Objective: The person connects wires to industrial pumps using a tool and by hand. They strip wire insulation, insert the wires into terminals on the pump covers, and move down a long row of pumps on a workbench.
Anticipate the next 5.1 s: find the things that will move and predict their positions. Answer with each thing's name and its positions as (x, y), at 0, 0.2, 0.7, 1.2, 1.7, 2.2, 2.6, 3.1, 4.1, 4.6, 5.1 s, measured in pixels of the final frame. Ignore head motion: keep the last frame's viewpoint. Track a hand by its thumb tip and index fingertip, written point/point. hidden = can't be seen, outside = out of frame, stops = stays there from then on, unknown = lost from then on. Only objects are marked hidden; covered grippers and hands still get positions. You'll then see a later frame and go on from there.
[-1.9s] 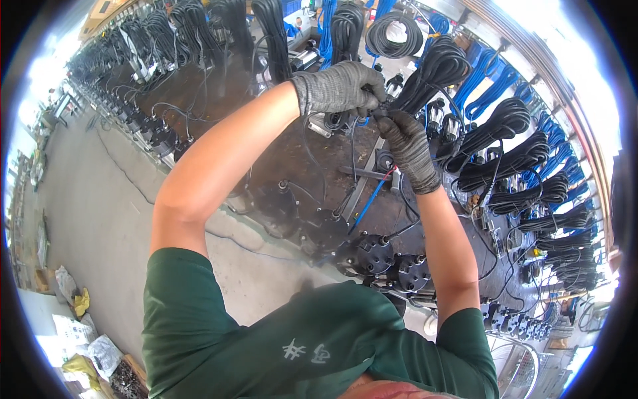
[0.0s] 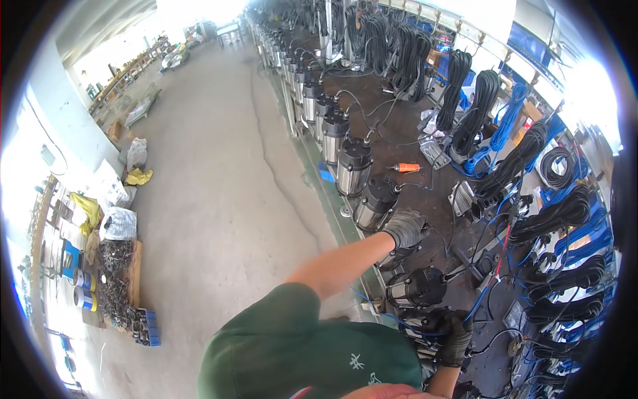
blue and red test lead: (483, 294) (483, 295) (482, 290) (483, 290) (483, 290) (479, 293) (475, 294) (482, 285) (478, 277) (469, 274) (466, 278)
coiled black power cord with plug: (513, 162) (513, 162) (513, 162) (513, 162) (513, 162) (513, 162) (513, 162) (513, 162) (517, 162) (519, 163) (525, 171)
right hand: (456, 316)/(455, 316) (454, 318)/(455, 315) (452, 317)/(454, 313) (453, 317)/(453, 316) (453, 317)/(454, 316) (452, 316)/(452, 315) (452, 318)/(453, 314) (509, 252)/(505, 244) (515, 205)/(513, 209) (507, 209)/(505, 206) (508, 207)/(506, 208)

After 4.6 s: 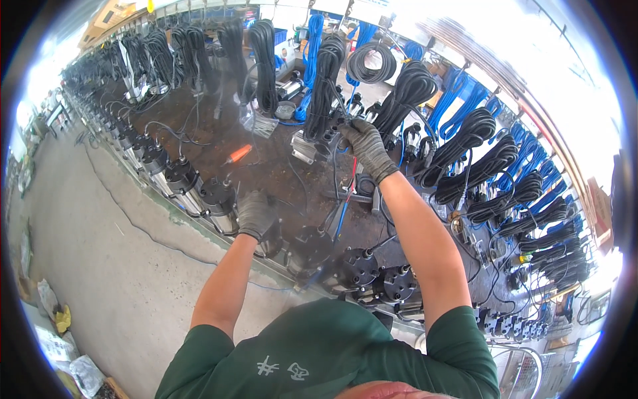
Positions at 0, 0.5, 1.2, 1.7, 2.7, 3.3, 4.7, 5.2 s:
blue and red test lead: (344, 209) (344, 215) (345, 219) (373, 224) (370, 230) (371, 233) (375, 260) (447, 262)
coiled black power cord with plug: (404, 97) (404, 97) (404, 97) (399, 102) (400, 103) (398, 105) (391, 130) (391, 130)
left hand: (272, 198)/(266, 198) (271, 199)/(265, 199) (270, 204)/(265, 196) (271, 201)/(265, 199) (270, 202)/(263, 199) (269, 200)/(264, 199) (330, 267)/(332, 249) (313, 285)/(315, 274)
right hand: (341, 132)/(339, 131) (342, 129)/(342, 131) (355, 131)/(351, 141) (443, 151)/(428, 154) (424, 162)/(417, 156) (403, 167)/(405, 163) (378, 271)/(362, 251) (453, 303)/(442, 286)

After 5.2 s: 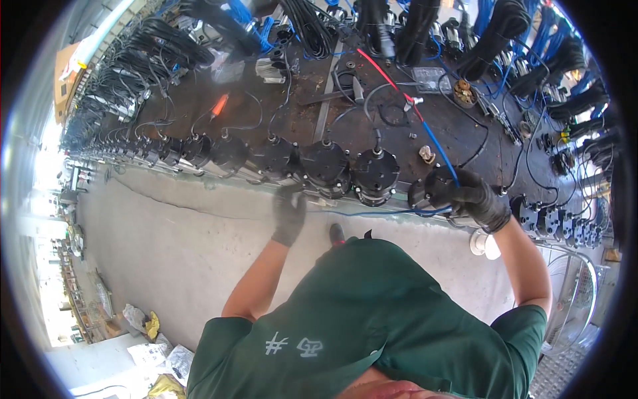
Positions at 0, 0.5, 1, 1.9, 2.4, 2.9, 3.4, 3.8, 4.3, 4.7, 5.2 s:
blue and red test lead: (431, 135) (423, 108) (400, 119) (394, 125) (403, 122) (416, 114) (441, 113) (474, 87) (445, 119) (417, 130) (390, 131)
left hand: (302, 196)/(299, 185) (291, 143)/(262, 126) (282, 137)/(263, 126) (268, 130)/(257, 129) (265, 130)/(254, 128) (277, 133)/(266, 133) (323, 160)/(314, 142) (325, 227)/(325, 224) (249, 234)/(249, 234) (351, 190)/(357, 173) (351, 145)/(351, 135)
right hand: (452, 189)/(438, 168) (451, 153)/(451, 144) (431, 168)/(430, 165) (429, 172)/(433, 162) (430, 167)/(428, 166) (443, 165)/(441, 166) (455, 163)/(453, 165) (494, 137)/(495, 137) (469, 176)/(467, 177) (444, 194)/(436, 180) (381, 111)/(376, 85)

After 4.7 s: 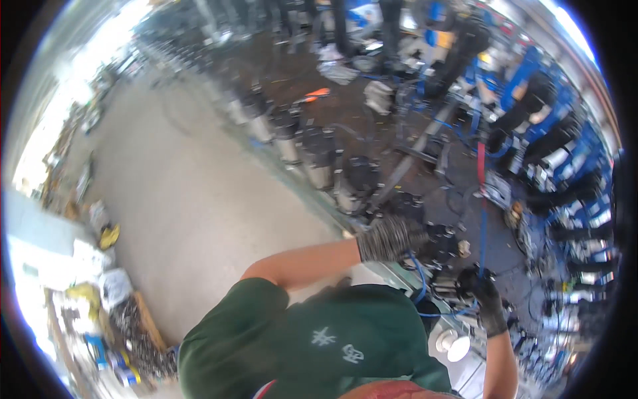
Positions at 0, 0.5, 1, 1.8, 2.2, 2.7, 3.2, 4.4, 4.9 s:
blue and red test lead: (483, 229) (467, 220) (461, 217) (459, 224) (458, 224) (457, 226) (462, 219) (467, 234) (463, 237)
coiled black power cord with plug: (459, 58) (459, 58) (453, 57) (458, 64) (459, 64) (460, 67) (458, 65) (518, 112) (518, 112)
left hand: (409, 247)/(425, 237) (425, 210)/(429, 201) stops
right hand: (471, 288)/(471, 274) (479, 204)/(488, 183) (462, 120)/(461, 125) (461, 128)/(462, 130) (463, 128)/(464, 131) (460, 132)/(459, 132) (466, 129)/(468, 129) (514, 152)/(508, 155) (517, 161)/(513, 156)

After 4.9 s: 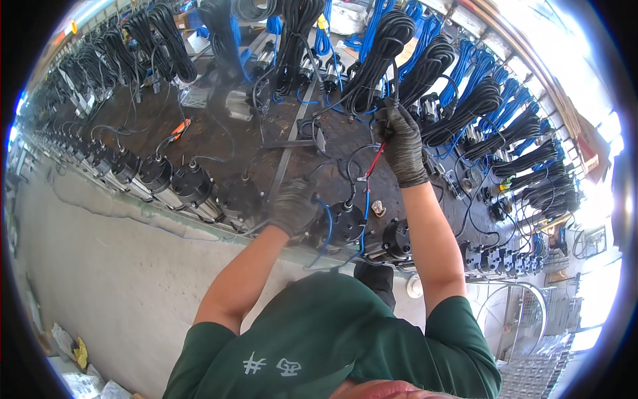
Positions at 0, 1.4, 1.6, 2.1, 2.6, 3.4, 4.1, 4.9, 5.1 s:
blue and red test lead: (367, 204) (386, 223) (392, 208) (386, 201) (385, 199) (386, 202) (395, 214) (379, 208) (362, 199)
coiled black power cord with plug: (379, 60) (409, 78) (409, 78) (409, 78) (409, 78) (409, 78) (409, 78) (375, 61) (377, 59)
left hand: (314, 197)/(315, 188) (304, 193)/(302, 182) (304, 193)/(303, 181) (298, 213)/(300, 187) (288, 209)/(300, 186) (291, 208)/(291, 183) (299, 214)/(301, 188) (309, 220)/(304, 196) (309, 219)/(306, 194)
right hand: (393, 109)/(386, 106) (383, 189)/(391, 171) (385, 217)/(386, 207) (387, 216)/(384, 214) (387, 216)/(385, 211) (386, 217)/(384, 212) (397, 228)/(393, 217) (375, 158)/(376, 142) (365, 134)/(375, 120)

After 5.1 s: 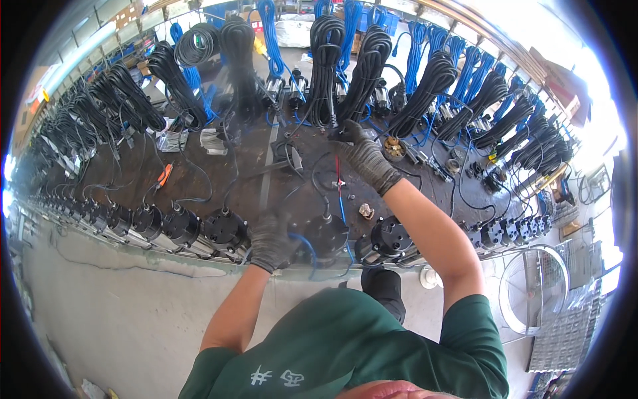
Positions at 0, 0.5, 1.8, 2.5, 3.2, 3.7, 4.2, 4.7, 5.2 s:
blue and red test lead: (341, 207) (350, 220) (359, 217) (362, 207) (359, 211) (382, 196) stops
coiled black power cord with plug: (323, 68) (320, 69) (322, 70) (374, 74) (378, 81) (323, 64) stops
right hand: (327, 145)/(336, 127) (323, 133)/(326, 133) (344, 134)/(344, 131) (339, 128)/(340, 123) (342, 136)/(337, 133) (416, 91)/(390, 96) (392, 97)/(382, 99) (384, 111)/(380, 104) (376, 114)/(363, 100)

